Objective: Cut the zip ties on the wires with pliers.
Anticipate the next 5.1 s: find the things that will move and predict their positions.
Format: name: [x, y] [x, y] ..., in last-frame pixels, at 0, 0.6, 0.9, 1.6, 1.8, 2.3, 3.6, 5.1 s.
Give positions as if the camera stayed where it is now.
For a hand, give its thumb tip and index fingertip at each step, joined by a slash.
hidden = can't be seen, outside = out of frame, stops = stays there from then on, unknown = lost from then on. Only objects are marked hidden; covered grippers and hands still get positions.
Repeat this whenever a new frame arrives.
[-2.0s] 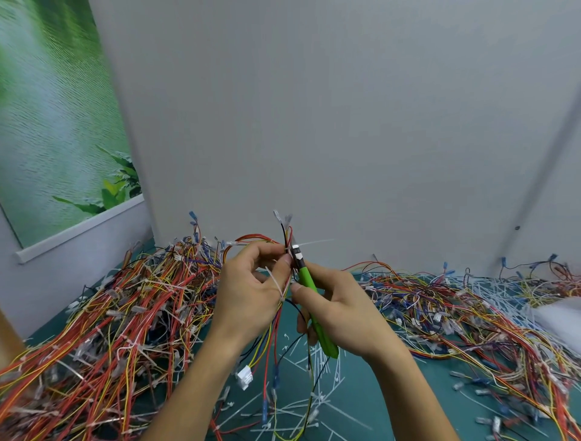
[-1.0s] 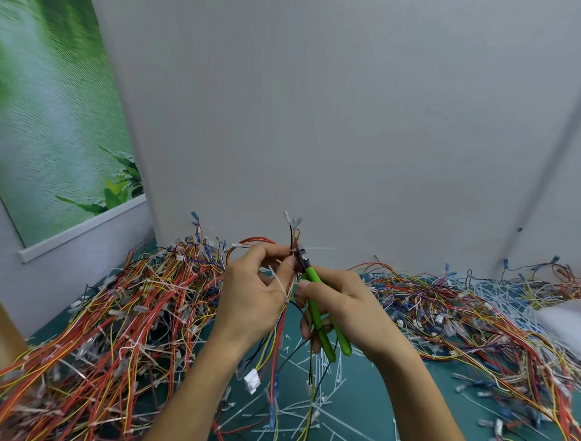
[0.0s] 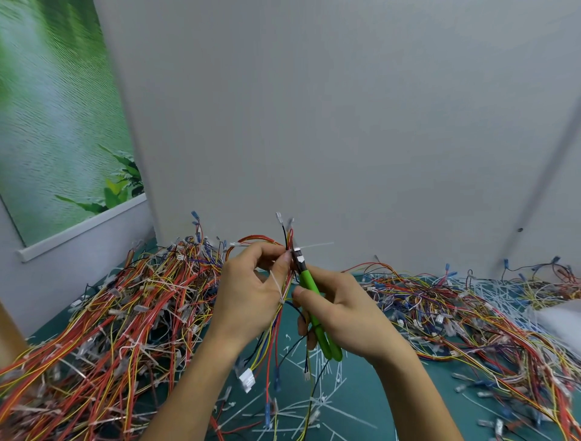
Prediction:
right hand: [295, 290]/[282, 285] [292, 288]/[280, 288] [292, 286]/[280, 286] [291, 286]/[279, 282] [291, 286]/[277, 275] [290, 286]/[276, 277] [293, 283]/[279, 274] [292, 280]/[282, 286]

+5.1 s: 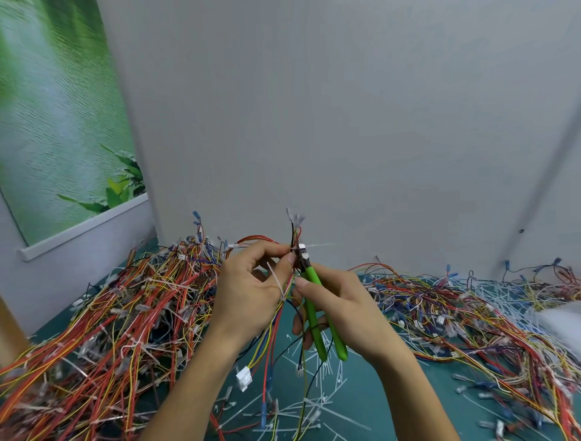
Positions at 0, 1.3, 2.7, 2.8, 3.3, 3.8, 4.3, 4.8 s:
left hand: [290, 254]/[296, 250] [289, 251]/[292, 235] [289, 252]/[297, 239] [289, 253]/[295, 239] [283, 248]/[288, 235] [285, 249]/[292, 237] stops
right hand: [295, 280]/[285, 286] [290, 276]/[280, 274] [292, 282]/[284, 285] [291, 283]/[284, 283] [289, 285]/[277, 265] [291, 283]/[279, 275] [293, 281]/[283, 284] [292, 281]/[277, 273]

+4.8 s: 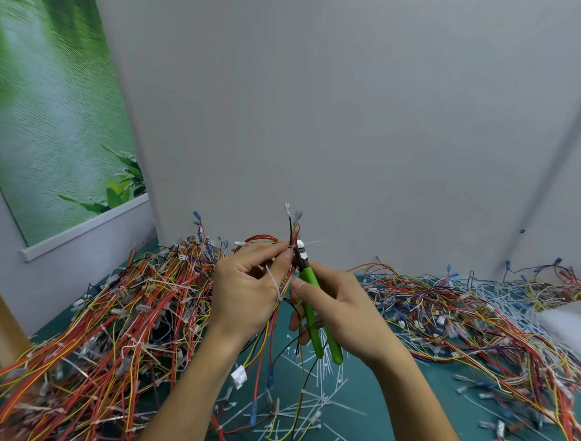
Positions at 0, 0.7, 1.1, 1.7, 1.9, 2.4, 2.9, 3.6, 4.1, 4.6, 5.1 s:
green-handled cutting pliers: [313, 293] [315, 297] [314, 295] [310, 290] [308, 289] [310, 290] [361, 258] [364, 264] [326, 285] [379, 260] [362, 266]
multicolored wire harness with zip ties: [281, 274] [282, 276] [282, 276] [277, 271] [275, 270] [274, 270] [272, 259] [267, 251] [287, 246] [329, 244] [324, 257]
left hand: [289, 252]/[295, 238] [289, 253]/[299, 241] [288, 255]/[296, 244] [285, 247]/[289, 241] [282, 245]/[284, 237] [281, 244]/[284, 234] [258, 237]/[261, 236] [252, 235]/[257, 233] [255, 231]/[277, 227] [255, 238]/[269, 246] [308, 265]/[312, 266]
right hand: [292, 282]/[277, 273] [296, 281]/[285, 286] [293, 279]/[280, 281] [290, 286]/[275, 262] [285, 287]/[277, 254] [290, 284]/[282, 250] [353, 243]/[338, 234] [349, 259]/[332, 244] [309, 287]/[291, 275] [368, 256]/[352, 246] [351, 258]/[336, 251]

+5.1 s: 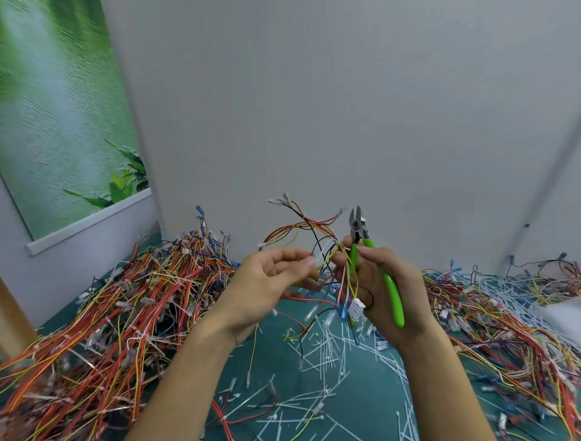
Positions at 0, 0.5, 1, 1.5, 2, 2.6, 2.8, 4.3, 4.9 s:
green-handled cutting pliers: [366, 259] [344, 271] [360, 255] [348, 263] [350, 262] [359, 257] [358, 257] [379, 257] [383, 259]
multicolored wire harness with zip ties: [327, 250] [311, 265] [299, 254] [305, 258] [296, 253] [303, 263] [302, 263] [299, 254] [273, 245]
left hand: [312, 258]/[315, 259] [310, 252]/[322, 271] [310, 258]/[315, 250] [318, 264]/[317, 260] [319, 259]/[315, 254] [331, 266]/[319, 255] [328, 266]/[316, 257] [315, 250]/[320, 249] [279, 237]/[286, 234]
right hand: [354, 251]/[339, 245] [327, 266]/[311, 255] [332, 253]/[340, 230] [320, 263]/[325, 245] [317, 259]/[327, 252] [328, 253]/[334, 245] [326, 253]/[334, 246] [351, 241]/[362, 234] [394, 226]/[377, 248]

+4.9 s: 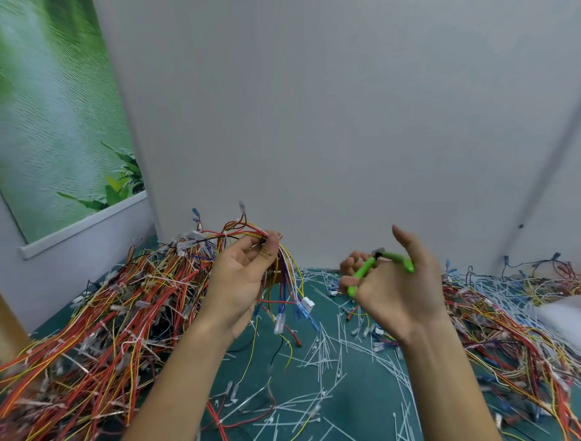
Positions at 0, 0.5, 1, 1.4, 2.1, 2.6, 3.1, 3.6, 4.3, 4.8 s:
green-handled cutting pliers: [379, 261] [338, 287] [324, 285] [324, 284] [319, 284] [316, 280] stops
left hand: [275, 240]/[282, 236] [272, 233]/[272, 223] [280, 235]/[285, 227] [283, 238]/[285, 223] [284, 238]/[297, 242] [282, 241]/[290, 245] [284, 241]/[296, 237] [283, 242]/[293, 241] [286, 243]/[295, 244] [286, 243]/[293, 247]
right hand: [390, 228]/[373, 249] [333, 311]/[315, 286] [316, 303]/[301, 279] [313, 300]/[306, 296] [307, 297]/[290, 278] [299, 276]/[284, 275] [295, 282]/[294, 283] [295, 278]/[290, 278] [294, 282]/[293, 284] [294, 284]/[293, 277]

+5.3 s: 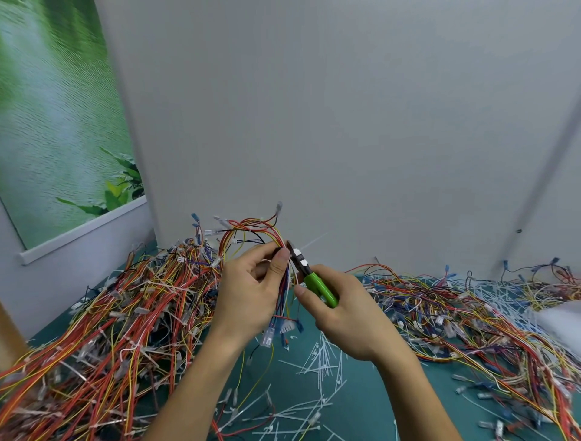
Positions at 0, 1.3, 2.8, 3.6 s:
left hand: [286, 250]/[294, 252] [287, 247]/[298, 244] [282, 250]/[284, 261] [283, 246]/[284, 240]
right hand: [297, 287]/[301, 292] [286, 301]/[290, 287] [283, 297]/[297, 303] [287, 288]/[302, 298]

